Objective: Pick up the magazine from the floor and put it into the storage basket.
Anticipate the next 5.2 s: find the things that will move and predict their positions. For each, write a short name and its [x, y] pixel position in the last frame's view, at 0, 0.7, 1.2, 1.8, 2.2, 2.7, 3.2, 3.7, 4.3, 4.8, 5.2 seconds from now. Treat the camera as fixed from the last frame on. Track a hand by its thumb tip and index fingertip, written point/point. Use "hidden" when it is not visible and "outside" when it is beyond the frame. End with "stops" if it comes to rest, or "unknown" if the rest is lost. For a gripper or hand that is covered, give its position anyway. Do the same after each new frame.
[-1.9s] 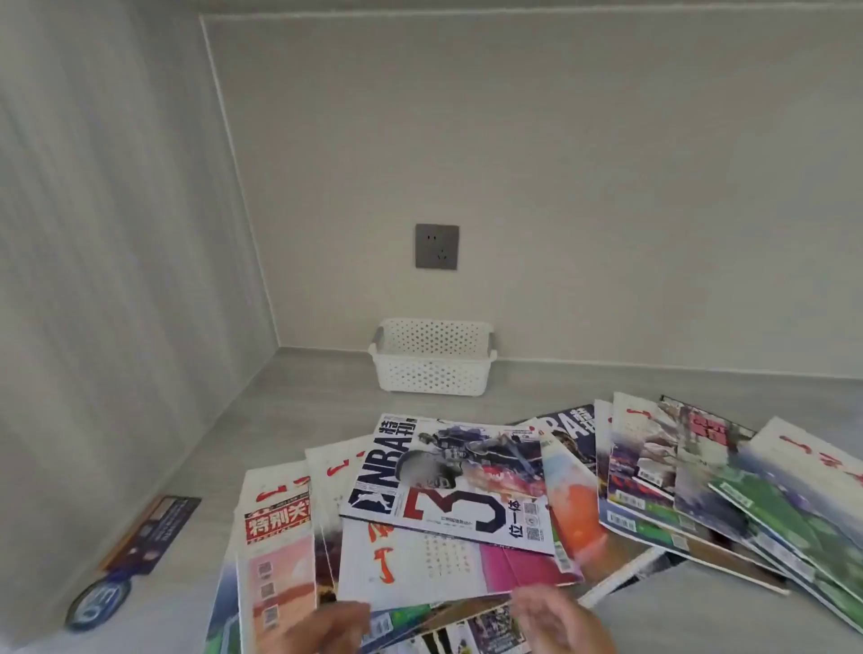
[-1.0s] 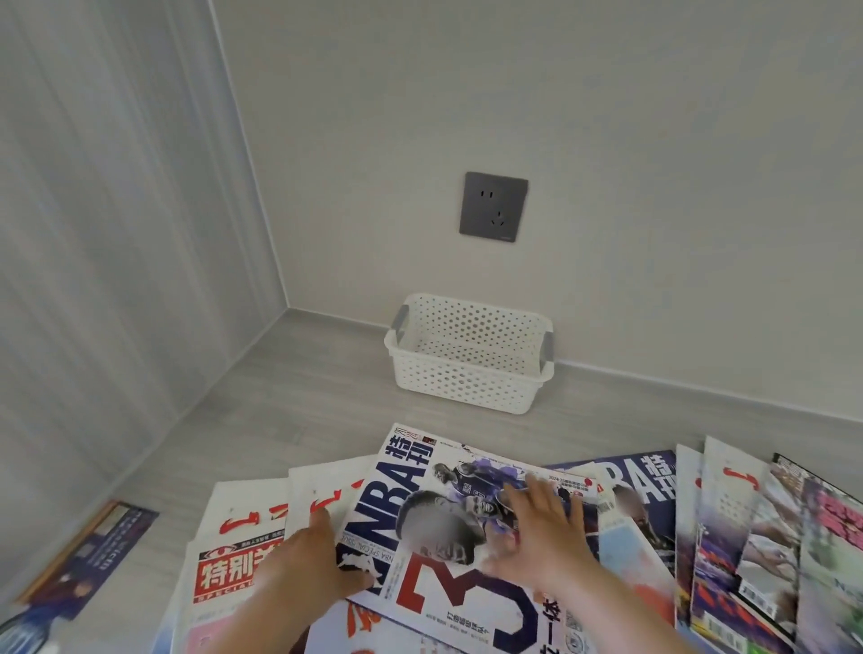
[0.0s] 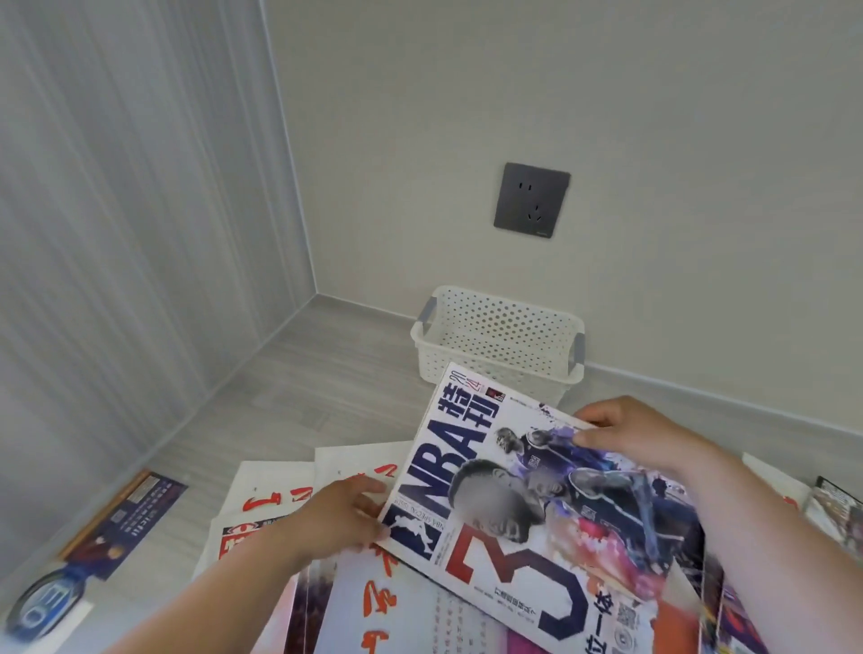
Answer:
white NBA magazine with a large 3: [539, 512] [534, 219] [525, 266] [519, 269] [518, 272] [518, 272] [518, 272] [518, 272] [518, 272] hidden hidden
white and pink magazine with orange calligraphy: [438, 614] [438, 614] [438, 614] [438, 614] [438, 614] [474, 610] [459, 561] [507, 271] [523, 268] [517, 271] [523, 276]
left hand: [393, 529]/[395, 489] [467, 192]/[472, 174] [467, 240]/[476, 221] [450, 245]/[445, 235] [429, 272]/[428, 269] [381, 618]/[338, 517] [349, 577]/[308, 522] [406, 257]/[410, 234] [466, 245]/[471, 240] [461, 251]/[461, 230] [453, 272]/[437, 250]
right hand: [567, 440]/[552, 429] [595, 259]/[594, 245] [563, 305]/[565, 285] [561, 303]/[577, 291] [572, 310]/[600, 281] [476, 549]/[481, 472] [475, 460]/[467, 466] [583, 281]/[579, 268] [568, 303]/[567, 283] [554, 311]/[575, 274] [566, 322]/[600, 288]

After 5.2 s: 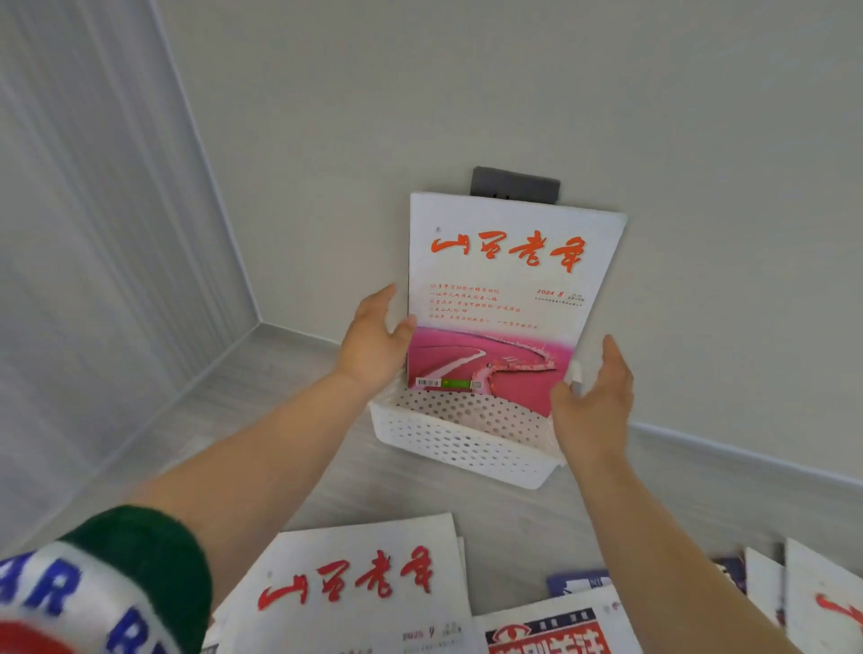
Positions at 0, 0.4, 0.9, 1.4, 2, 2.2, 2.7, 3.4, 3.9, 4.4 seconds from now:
white magazine with autumn forest cover: [351, 607] outside outside [371, 547] [490, 268] [501, 316] stops
white magazine with autumn forest cover: hidden hidden hidden [369, 587] [369, 587] [369, 587] [369, 587] [369, 587] outside outside
left hand: [410, 311]/[391, 280] outside/[219, 607] outside [209, 562]/[213, 560] [379, 251]/[373, 249] [405, 292]/[406, 295] [429, 284]/[421, 256] [376, 384]/[373, 353] outside/[245, 617] outside/[226, 615]
right hand: [560, 379]/[604, 331] outside/[437, 614] outside/[441, 621] [448, 638]/[434, 614] [576, 328]/[574, 301] [569, 361]/[562, 348] [548, 356]/[571, 318] [557, 426]/[565, 391] outside/[446, 619] outside/[442, 619]

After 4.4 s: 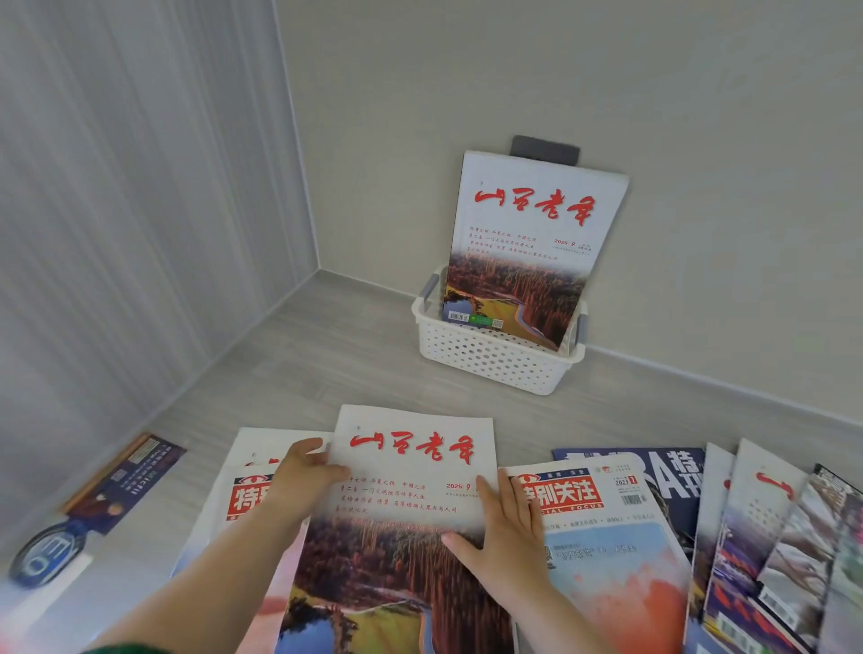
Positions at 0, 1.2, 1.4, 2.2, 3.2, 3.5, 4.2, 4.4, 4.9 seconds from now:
white magazine with autumn forest cover: [405, 533] [531, 233] [519, 271] [518, 253] [525, 258] stops
white NBA magazine with four players: hidden [414, 462] [414, 462] hidden [400, 582] [404, 591] [485, 276] [535, 187] [525, 244]
left hand: [348, 472]/[327, 445] [460, 188]/[464, 176] [462, 230]/[467, 224] [468, 241]/[463, 222] [335, 558]/[307, 509] [337, 555]/[340, 534] [390, 276]/[397, 246] [441, 199]/[451, 168] [460, 249]/[467, 226]
right hand: [440, 519]/[475, 462] [575, 275]/[575, 262] [563, 306]/[561, 300] [565, 298]/[589, 280] [441, 549]/[467, 483] [441, 552]/[474, 483] [545, 323]/[548, 312] [589, 253]/[592, 239] [571, 288]/[569, 278]

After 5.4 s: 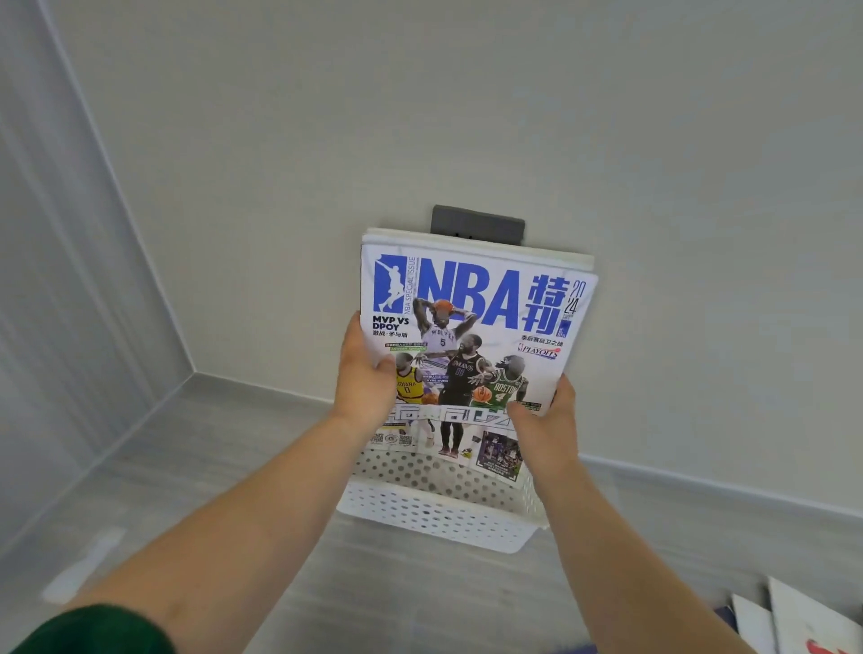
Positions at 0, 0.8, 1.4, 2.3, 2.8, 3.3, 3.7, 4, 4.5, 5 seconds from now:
white NBA magazine with four players: [461, 361] [484, 274] stops
Special Focus magazine with pink field cover: outside outside outside outside [444, 348] [438, 374] [446, 370] [442, 377] [416, 472] [416, 472]
left hand: [389, 353]/[381, 303] [274, 508]/[283, 465] outside outside/[55, 627] [347, 312]/[368, 305] [372, 337]/[348, 320] [389, 327]/[381, 305] [394, 351]/[377, 320] outside outside
right hand: [510, 404]/[537, 363] [451, 550]/[492, 471] outside outside [525, 383]/[517, 380] [525, 404]/[549, 374] [515, 411]/[535, 367] [512, 419]/[554, 370] outside outside

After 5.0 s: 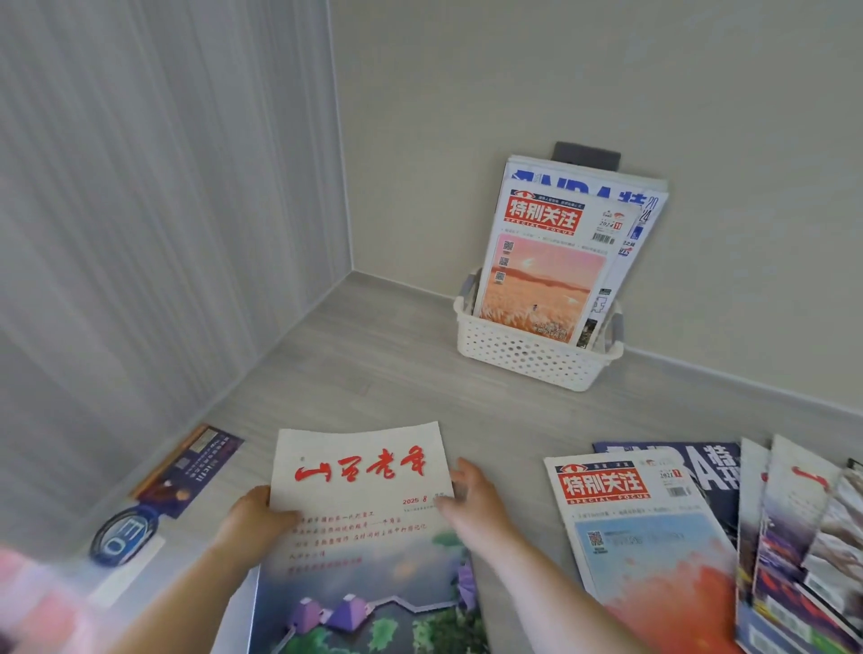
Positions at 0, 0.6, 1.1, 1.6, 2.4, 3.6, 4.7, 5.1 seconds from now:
white magazine with green pond cover: [367, 546] [444, 392] [561, 205] [570, 254] [588, 233] stops
Special Focus magazine with blue and red cover: [650, 560] [650, 560] [650, 560] [650, 560] [650, 560] [699, 552] [552, 262] [541, 279]
left hand: [300, 513]/[299, 502] [391, 325]/[389, 308] [479, 224]/[483, 212] [502, 259]/[502, 256] [500, 393]/[513, 389] [572, 536]/[584, 513] [495, 254]/[495, 246] [491, 264]/[480, 241]
right hand: [434, 498]/[441, 464] [539, 344]/[533, 324] [654, 173]/[654, 152] [648, 232]/[648, 215] [679, 409]/[685, 393] [694, 485]/[682, 457] [611, 248]/[614, 233] [616, 267]/[629, 250]

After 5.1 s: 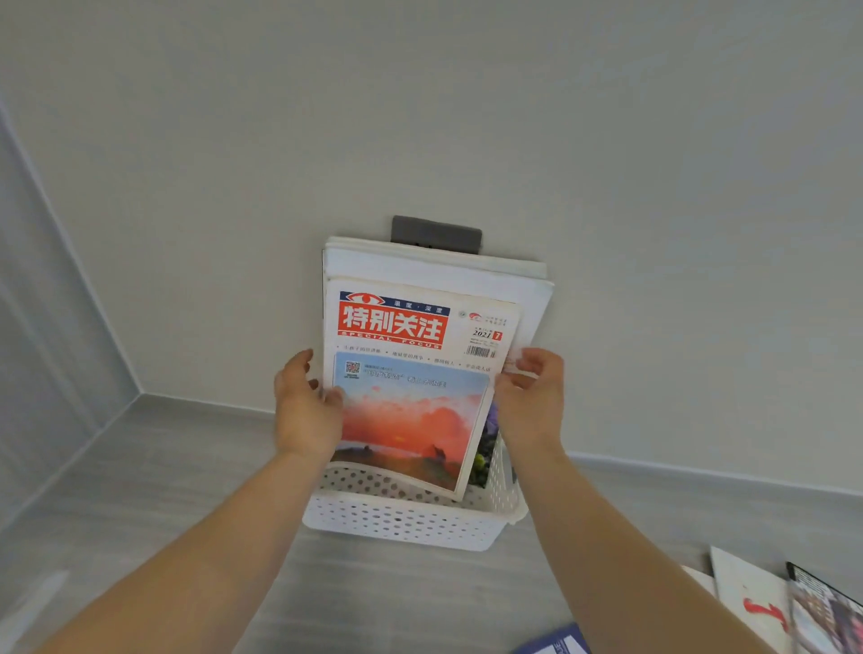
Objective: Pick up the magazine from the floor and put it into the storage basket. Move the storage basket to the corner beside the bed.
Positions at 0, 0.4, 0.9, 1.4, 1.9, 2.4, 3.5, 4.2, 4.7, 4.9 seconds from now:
Special Focus magazine with blue and red cover: [411, 388] [409, 386] [398, 376] [398, 376] [398, 376] [398, 376] [398, 376] hidden hidden hidden
white magazine with green pond cover: outside outside outside outside outside outside [440, 343] [427, 383] [423, 381] [431, 384]
left hand: [332, 386]/[315, 351] [335, 416]/[328, 378] outside outside outside outside [332, 393]/[335, 385] [352, 382]/[331, 335] [367, 394]/[354, 352] [379, 458]/[364, 407]
right hand: [503, 374]/[516, 348] [509, 427]/[506, 384] outside outside outside outside [560, 341]/[557, 327] [526, 400]/[552, 365] [498, 415]/[507, 380] [600, 493]/[608, 440]

